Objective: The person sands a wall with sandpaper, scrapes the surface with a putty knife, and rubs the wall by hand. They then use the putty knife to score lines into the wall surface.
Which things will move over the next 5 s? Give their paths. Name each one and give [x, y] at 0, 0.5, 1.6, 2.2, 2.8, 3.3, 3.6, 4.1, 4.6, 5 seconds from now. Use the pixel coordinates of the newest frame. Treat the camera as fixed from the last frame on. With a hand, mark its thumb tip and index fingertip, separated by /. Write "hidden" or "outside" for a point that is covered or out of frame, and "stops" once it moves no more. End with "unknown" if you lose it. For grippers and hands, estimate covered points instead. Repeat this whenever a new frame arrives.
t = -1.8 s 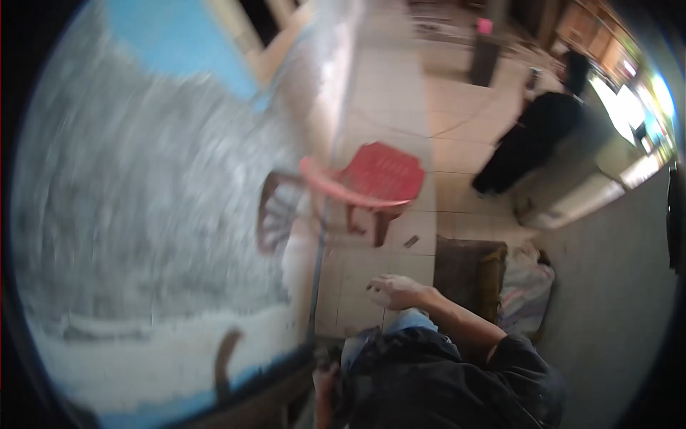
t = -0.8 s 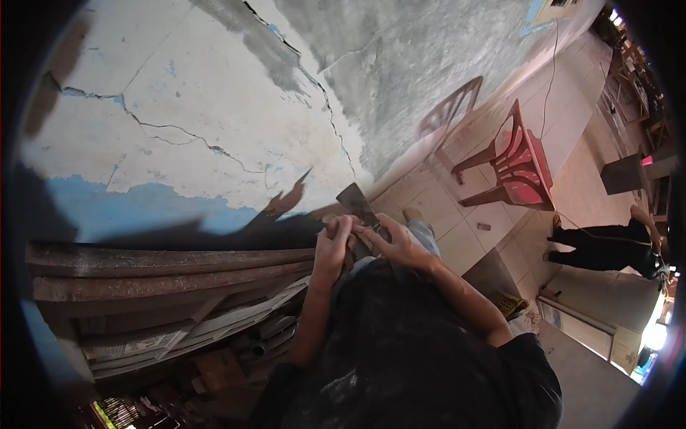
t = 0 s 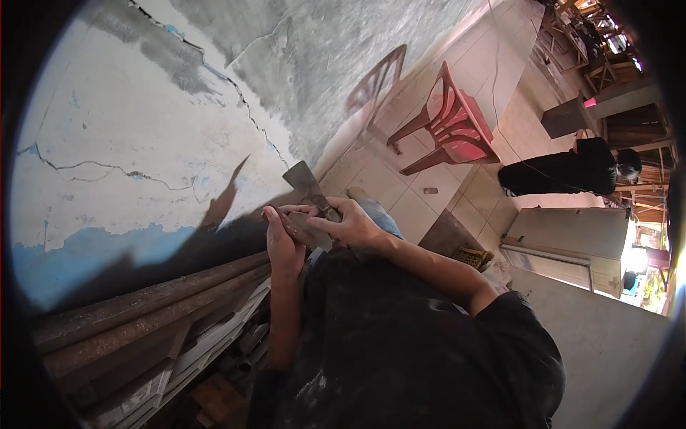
putty knife with wooden handle: [312, 195] [307, 202] [331, 136] [241, 271] [260, 273] [272, 275] [318, 125] [334, 104] [321, 103] [334, 87]
pale sandpaper sheet: [309, 230] [301, 240] [318, 168] [228, 175] [236, 122] [229, 106] [230, 113] [226, 118] [207, 116] [218, 124]
small brown sandpaper roll: [279, 214] [275, 243] [316, 186] [246, 172] [205, 157] [219, 142] [220, 147] [219, 147] [199, 151] [203, 151]
left hand: [267, 208]/[296, 206] [274, 230]/[287, 227] [325, 165]/[327, 175] [258, 143]/[257, 162] [235, 90]/[231, 106] [222, 99]/[228, 107] [222, 105]/[227, 116] [225, 112]/[227, 118] [209, 104]/[205, 102] [211, 115]/[213, 129]
right hand: [312, 223]/[315, 220] [305, 229]/[311, 224] [333, 162]/[337, 152] [249, 277]/[177, 273] [155, 353]/[130, 368] [295, 273]/[252, 281] [341, 135]/[320, 136] [341, 113]/[326, 114] [328, 114]/[314, 112] [338, 98]/[322, 97]

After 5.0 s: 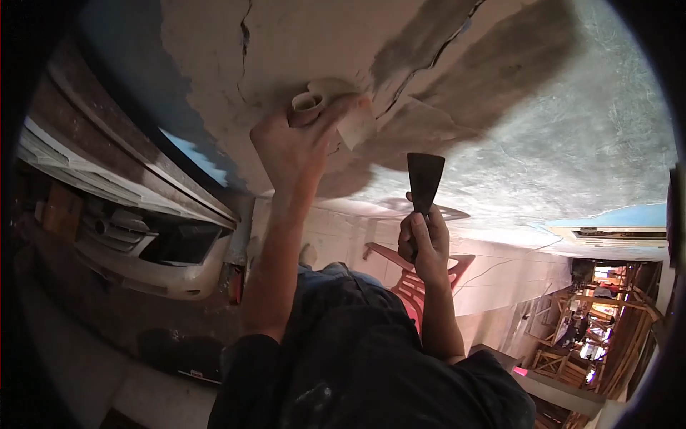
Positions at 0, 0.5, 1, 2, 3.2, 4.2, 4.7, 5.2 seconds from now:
putty knife with wooden handle: [422, 204] [416, 200] [422, 198] [304, 225] [455, 210] [543, 281] [600, 331] [623, 372]
pale sandpaper sheet: [344, 110] [348, 104] [338, 176] [371, 209] [324, 226] [350, 100] [349, 93] [324, 125]
small brown sandpaper roll: [307, 106] [308, 108] [294, 167] [307, 218] [293, 244] [308, 107] [310, 92] [295, 129]
left hand: [353, 99]/[335, 106] [346, 103]/[344, 107] [333, 155]/[324, 175] [337, 217]/[337, 220] [320, 214]/[315, 217] [361, 102]/[331, 114] [367, 87]/[339, 82] [344, 116]/[318, 111]
right hand: [414, 214]/[406, 195] [406, 212]/[400, 193] [411, 212]/[408, 191] [372, 218]/[364, 221] [436, 250]/[434, 237] [544, 271]/[509, 290] [583, 327]/[561, 329] unknown

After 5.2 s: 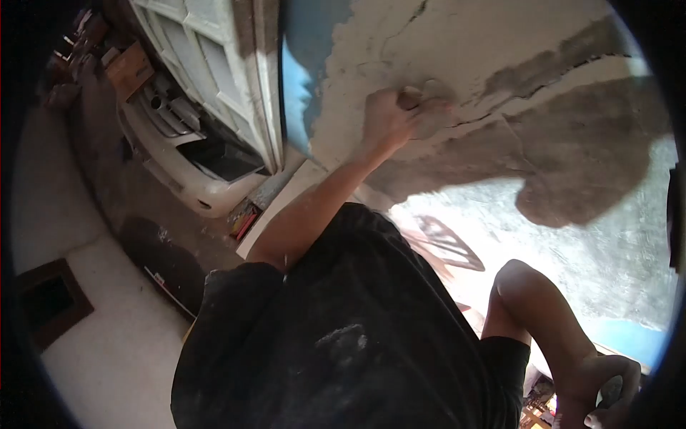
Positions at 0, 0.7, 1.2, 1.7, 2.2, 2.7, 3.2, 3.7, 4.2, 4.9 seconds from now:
putty knife with wooden handle: [610, 393] [607, 382] [594, 310] [557, 249] [542, 223] [533, 195] [519, 183] [511, 192] [510, 187] [505, 180]
pale sandpaper sheet: [432, 107] [457, 113] [441, 110] [453, 103] [445, 106] [455, 107] [465, 99] [472, 91] [448, 107] [464, 110]
small brown sandpaper roll: [409, 98] [435, 98] [415, 97] [422, 96] [418, 96] [427, 92] [434, 86] [439, 79] [421, 98] [437, 98]
left hand: [452, 107]/[431, 96] [481, 107]/[455, 99] [458, 104]/[432, 107] [467, 99]/[443, 102] [457, 103]/[436, 111] [468, 97]/[444, 103] [471, 95]/[452, 99] [485, 83]/[470, 87] [467, 97]/[453, 99] [472, 105]/[448, 106]

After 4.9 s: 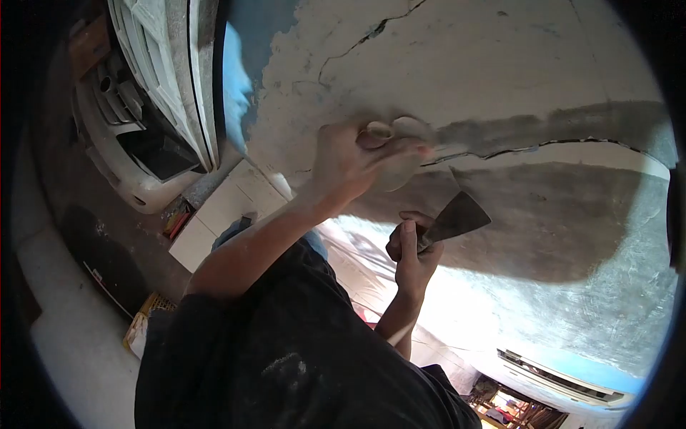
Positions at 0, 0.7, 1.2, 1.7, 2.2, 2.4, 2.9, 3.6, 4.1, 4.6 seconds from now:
putty knife with wooden handle: [439, 228] [438, 237] [434, 246] [436, 247] [434, 254] [432, 256] [405, 264] [331, 274] [332, 287] [299, 192]
pale sandpaper sheet: [404, 152] [435, 149] [385, 154] [402, 149] [436, 150] [427, 154] [324, 188] [336, 283] [340, 302] [300, 215]
small brown sandpaper roll: [375, 135] [401, 130] [356, 138] [373, 128] [403, 129] [398, 130] [303, 174] [324, 277] [323, 289] [285, 188]
left hand: [415, 149]/[387, 144] [426, 154]/[403, 145] [407, 150]/[384, 147] [418, 144]/[403, 139] [450, 153]/[421, 141] [441, 152]/[421, 148] [335, 187]/[321, 189] [342, 282]/[327, 284] [337, 294]/[325, 293] [308, 203]/[293, 208]
right hand: [406, 220]/[400, 215] [407, 230]/[402, 225] [405, 237]/[400, 232] [406, 239]/[401, 234] [405, 245]/[401, 240] [404, 248]/[399, 243] [383, 267]/[393, 257] [341, 318]/[357, 301] [320, 323]/[363, 306] [282, 228]/[323, 207]

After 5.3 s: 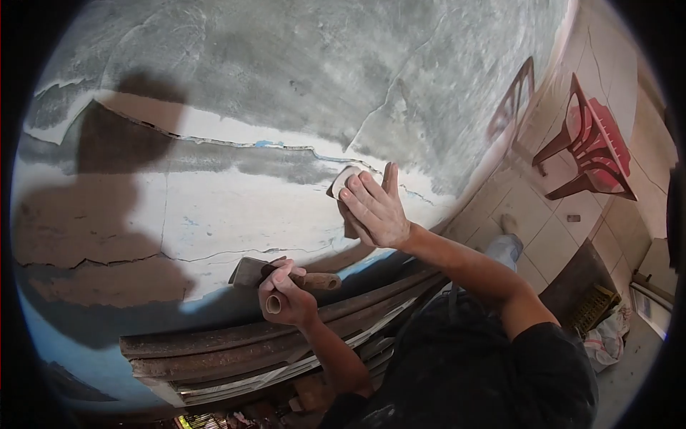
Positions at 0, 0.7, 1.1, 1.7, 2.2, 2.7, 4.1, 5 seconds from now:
putty knife with wooden handle: [282, 277] [290, 274] [292, 274] [294, 272] [359, 264] [363, 266] [435, 233] [371, 176]
pale sandpaper sheet: [348, 193] [347, 203] [348, 206] [339, 195] [369, 249] [386, 268] [366, 218] [330, 271]
small brown sandpaper roll: [274, 304] [273, 301] [271, 302] [272, 298] [360, 285] [365, 287] [351, 248] [318, 303]
left hand: [272, 274]/[285, 268] [267, 269]/[281, 269] [263, 270]/[279, 270] [266, 266]/[285, 264] [366, 263]/[369, 255] [373, 265]/[382, 262] [364, 226]/[365, 233] [324, 273]/[327, 274]
right hand: [343, 213]/[338, 185] [340, 233]/[334, 207] [347, 230]/[342, 203] [356, 215]/[343, 194] [390, 276]/[372, 250] [401, 297]/[411, 246] [427, 230]/[426, 238] [360, 184]/[385, 201]

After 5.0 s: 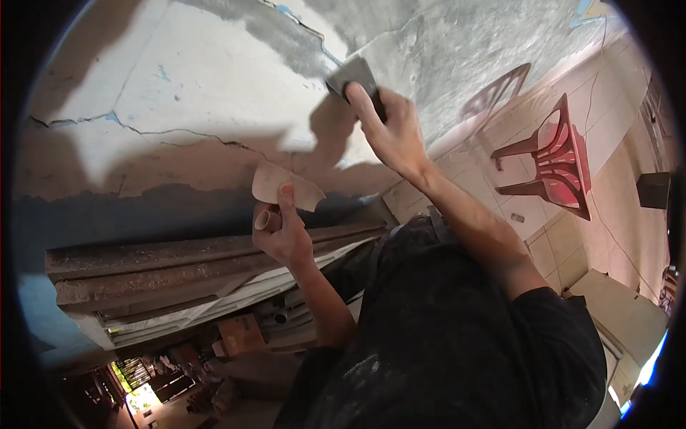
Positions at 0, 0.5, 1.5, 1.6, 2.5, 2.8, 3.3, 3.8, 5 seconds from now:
putty knife with wooden handle: [362, 92] [372, 97] [377, 116] [374, 114] [371, 115] [370, 109] [353, 155] [326, 164] [243, 171]
pale sandpaper sheet: [287, 187] [311, 169] [299, 173] [298, 171] [311, 166] [301, 172] [347, 172] [344, 163] [324, 104]
small brown sandpaper roll: [267, 221] [285, 199] [274, 201] [273, 200] [282, 191] [273, 197] [328, 181] [322, 186] [263, 188]
left hand: [281, 186]/[282, 189] [305, 169]/[303, 173] [294, 166]/[290, 171] [294, 164]/[291, 170] [307, 163]/[304, 167] [297, 167]/[297, 173] [353, 178]/[355, 174] [344, 172]/[342, 184] [279, 163]/[290, 174]
right hand: [352, 93]/[366, 122] [361, 96]/[371, 118] [358, 111]/[368, 123] [355, 109]/[364, 123] [357, 113]/[360, 124] [351, 97]/[354, 108] [354, 153]/[354, 156] [371, 213]/[355, 165] [328, 129]/[311, 98]

